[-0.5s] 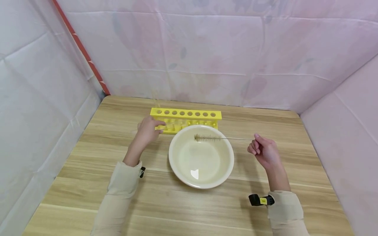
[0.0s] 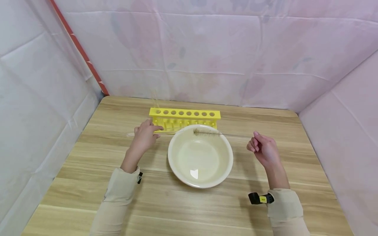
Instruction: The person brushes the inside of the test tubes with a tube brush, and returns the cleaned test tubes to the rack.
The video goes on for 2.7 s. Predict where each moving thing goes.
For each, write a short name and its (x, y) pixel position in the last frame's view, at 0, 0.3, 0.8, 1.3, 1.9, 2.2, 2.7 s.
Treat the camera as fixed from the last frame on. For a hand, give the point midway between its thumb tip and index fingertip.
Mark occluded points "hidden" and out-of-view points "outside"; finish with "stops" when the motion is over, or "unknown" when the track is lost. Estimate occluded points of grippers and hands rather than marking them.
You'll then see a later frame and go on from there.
wire-handled tube brush: (225, 134) (223, 134) (223, 134) (223, 134) (218, 136) (217, 135) hidden
clear glass test tube: (155, 133) (158, 133) (163, 132) (163, 134) (167, 134) (167, 135) hidden
left hand: (166, 133) (170, 135) (173, 134) (174, 135) (179, 137) (177, 136) unknown
right hand: (264, 139) (263, 139) (263, 138) (262, 138) (256, 138) (256, 139) unknown

